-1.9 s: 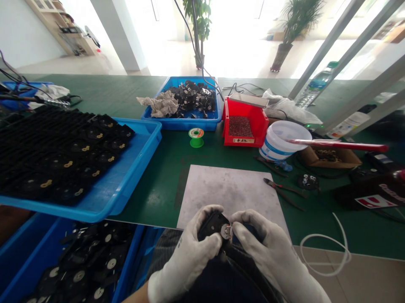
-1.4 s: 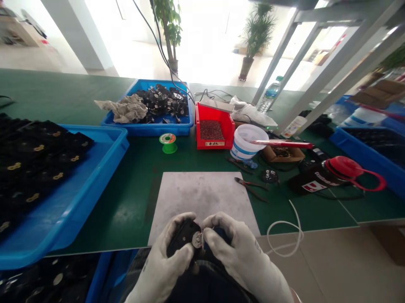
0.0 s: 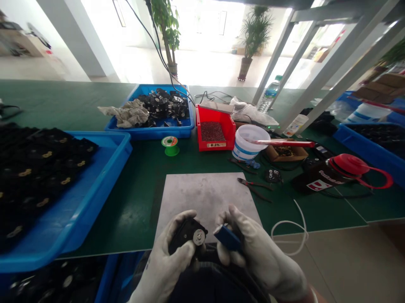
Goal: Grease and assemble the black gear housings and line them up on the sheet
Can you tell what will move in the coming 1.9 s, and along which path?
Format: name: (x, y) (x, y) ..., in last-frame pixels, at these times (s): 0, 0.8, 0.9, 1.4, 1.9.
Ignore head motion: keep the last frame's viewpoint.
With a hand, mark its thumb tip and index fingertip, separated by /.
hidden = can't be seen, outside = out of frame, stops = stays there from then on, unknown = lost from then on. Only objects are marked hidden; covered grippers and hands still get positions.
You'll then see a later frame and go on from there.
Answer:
black gear housing with silver motor: (189, 235) (189, 243) stops
blue 9V battery: (228, 238) (220, 247) stops
left hand: (198, 235)/(193, 216) (200, 245)/(201, 222) (200, 246)/(201, 223) (195, 249)/(199, 221) (195, 248)/(198, 220)
right hand: (230, 205)/(218, 233) (209, 237)/(211, 245) (209, 237)/(212, 246) (210, 237)/(215, 246) (207, 236)/(215, 245)

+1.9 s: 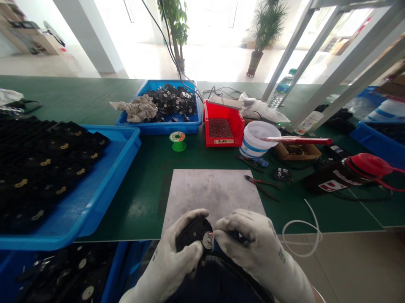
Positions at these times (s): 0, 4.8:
black gear housing with silver motor: (196, 234) (181, 233)
left hand: (202, 240)/(205, 214) (168, 209)/(172, 204)
right hand: (215, 230)/(223, 238) (186, 214)/(182, 201)

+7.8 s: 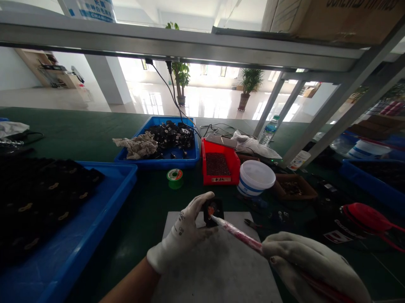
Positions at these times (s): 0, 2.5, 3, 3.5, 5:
long red grease brush: (278, 257) hidden hidden (299, 176) outside
black gear housing: (213, 212) (238, 214) stops
black gear housing: hidden hidden (168, 243) (195, 240) (206, 255)
left hand: (215, 228)/(211, 194) outside (153, 229)/(175, 224) (191, 258)/(192, 218) (203, 277)/(201, 217)

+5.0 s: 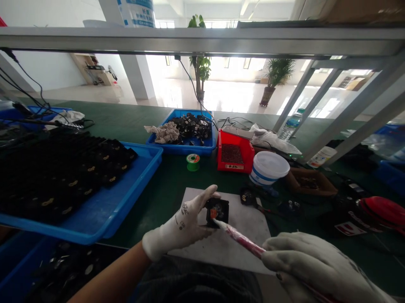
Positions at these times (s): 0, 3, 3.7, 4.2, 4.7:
long red grease brush: (275, 259) (327, 159) (316, 171) (318, 217) (281, 242)
black gear housing: (218, 212) (235, 194) stops
black gear housing: hidden (155, 180) (211, 206) (214, 195) (220, 200)
left hand: (214, 231)/(215, 185) (143, 174)/(160, 172) (203, 219)/(207, 192) (211, 206)/(209, 177) (215, 210)/(219, 182)
right hand: (286, 260)/(269, 266) (306, 151)/(306, 163) (302, 159)/(296, 164) (327, 199)/(312, 205) (279, 234)/(267, 233)

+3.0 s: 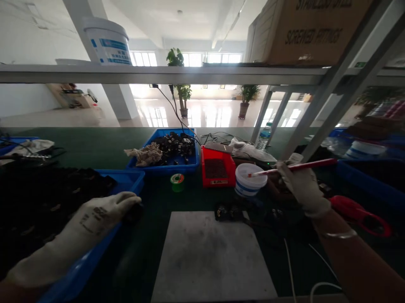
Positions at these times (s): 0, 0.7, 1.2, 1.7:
long red grease brush: (291, 168) (287, 179) (289, 228) (257, 265)
black gear housing: (132, 212) (198, 230) (198, 219) (203, 225)
left hand: (118, 207)/(139, 201) (191, 247)/(193, 214) (196, 231)/(192, 199) (200, 236)/(200, 205)
right hand: (274, 163)/(276, 173) (274, 170)/(270, 175) (291, 211)/(284, 216) (256, 256)/(243, 258)

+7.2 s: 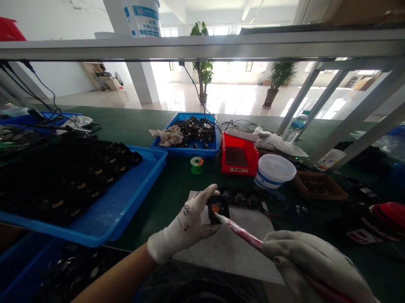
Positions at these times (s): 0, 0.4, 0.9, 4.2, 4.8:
long red grease brush: (278, 256) (322, 249) (312, 237) hidden (269, 261)
black gear housing: (218, 210) (224, 233) (217, 220) (213, 195) (213, 195)
left hand: (218, 226)/(217, 185) (217, 253)/(233, 205) (216, 239)/(217, 194) (203, 230)/(195, 202) (201, 228)/(202, 198)
right hand: (282, 250)/(271, 253) (283, 238)/(279, 252) (288, 213)/(281, 228) unknown

